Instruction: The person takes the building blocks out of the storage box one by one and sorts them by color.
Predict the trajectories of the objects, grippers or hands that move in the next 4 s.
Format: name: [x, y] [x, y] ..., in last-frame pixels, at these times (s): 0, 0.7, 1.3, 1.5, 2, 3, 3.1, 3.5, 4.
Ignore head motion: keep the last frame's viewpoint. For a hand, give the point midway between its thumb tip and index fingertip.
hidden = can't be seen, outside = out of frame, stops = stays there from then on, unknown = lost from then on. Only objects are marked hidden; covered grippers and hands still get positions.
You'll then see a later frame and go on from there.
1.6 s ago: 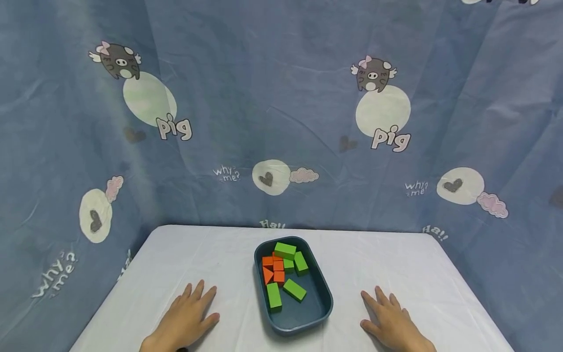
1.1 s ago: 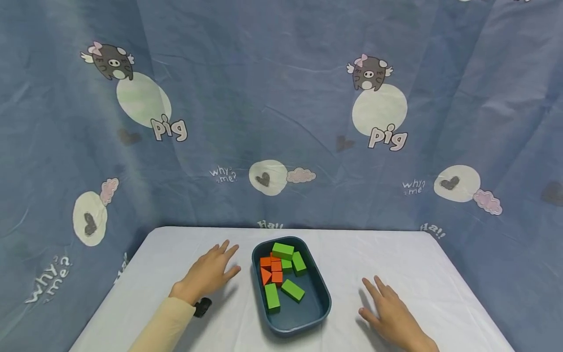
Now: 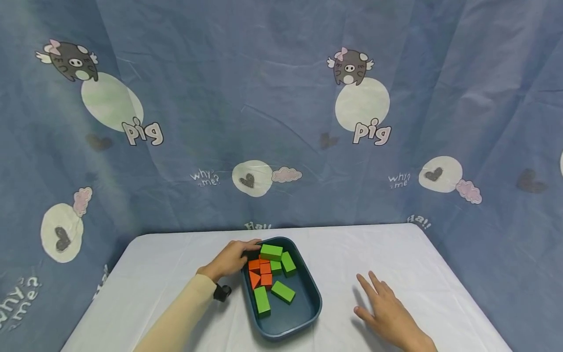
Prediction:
dark blue storage box: [281, 288] [277, 294] [271, 295] [271, 296] [271, 302] [278, 302] stops
green rectangular block: [271, 252] [259, 259] [244, 266] [242, 269] [237, 281] [241, 295] stops
green rectangular block: [288, 263] [278, 266] [265, 269] [262, 271] [255, 278] [256, 290] stops
green rectangular block: [275, 265] [266, 271] [254, 276] [251, 280] [247, 290] [250, 302] stops
left hand: [246, 251] [234, 257] [222, 268] [218, 272] [215, 286] [223, 309] stops
right hand: [347, 290] [342, 289] [333, 289] [330, 284] [318, 263] [271, 257] [266, 259] [254, 263] [242, 277]

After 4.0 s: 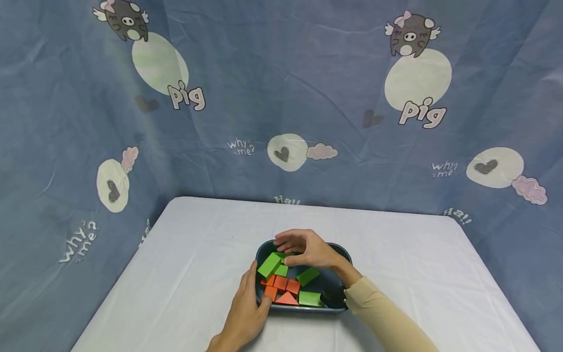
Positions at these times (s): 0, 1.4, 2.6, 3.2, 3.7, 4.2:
green rectangular block: [269, 265] [272, 269] [310, 235] [366, 237] [382, 258] [379, 270]
right hand: [272, 249] [267, 267] [304, 233] [356, 237] [372, 256] [371, 267]

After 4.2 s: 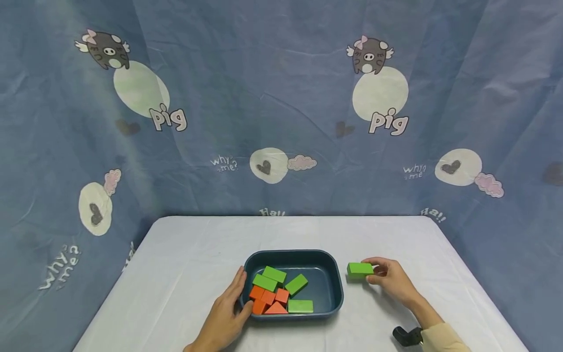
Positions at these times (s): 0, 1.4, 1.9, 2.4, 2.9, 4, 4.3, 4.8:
right hand: [355, 269] [357, 256] [343, 239] [312, 235] [284, 243] [265, 256] [262, 259] [262, 259]

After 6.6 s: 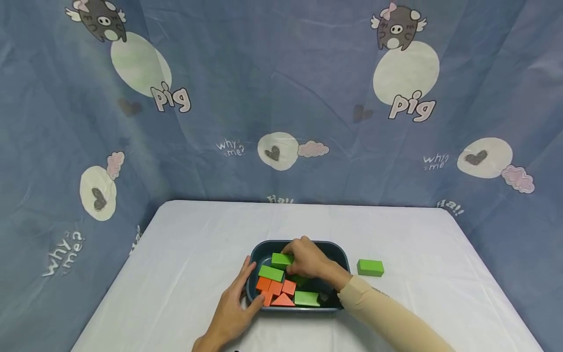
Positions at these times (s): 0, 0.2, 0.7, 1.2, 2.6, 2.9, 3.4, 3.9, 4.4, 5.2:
green rectangular block: [282, 260] [283, 260] [287, 248] [325, 233] [414, 261] [416, 267] [409, 268] stops
right hand: [276, 262] [275, 260] [280, 248] [317, 234] [403, 261] [405, 268] [399, 268] [399, 264] [399, 249] [353, 228]

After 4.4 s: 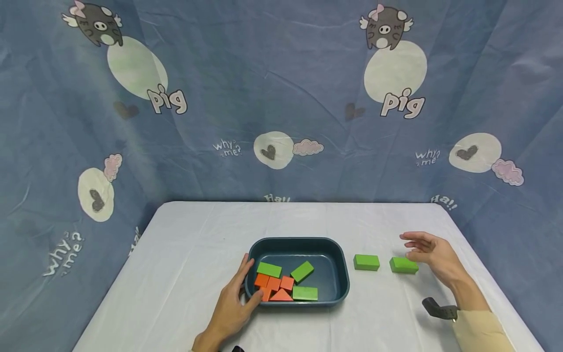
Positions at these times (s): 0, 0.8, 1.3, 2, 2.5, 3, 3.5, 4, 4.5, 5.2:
green rectangular block: [269, 270] [269, 270] [269, 270] [269, 270] [269, 270] [269, 270] [268, 270] [268, 270] [270, 266] [282, 249]
right hand: [393, 244] [348, 223] [312, 221] [279, 237] [264, 253] [260, 264] [260, 268] [261, 270] [261, 268] [274, 250]

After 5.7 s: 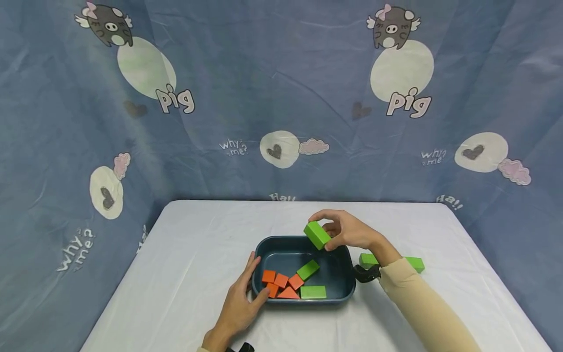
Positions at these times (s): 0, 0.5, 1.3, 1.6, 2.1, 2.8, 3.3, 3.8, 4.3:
green rectangular block: [318, 235] [350, 235] [411, 240] [430, 248] [446, 261] [449, 270] stops
right hand: [309, 235] [342, 235] [401, 240] [418, 246] [434, 260] [437, 270] [437, 269] [444, 256] [424, 242]

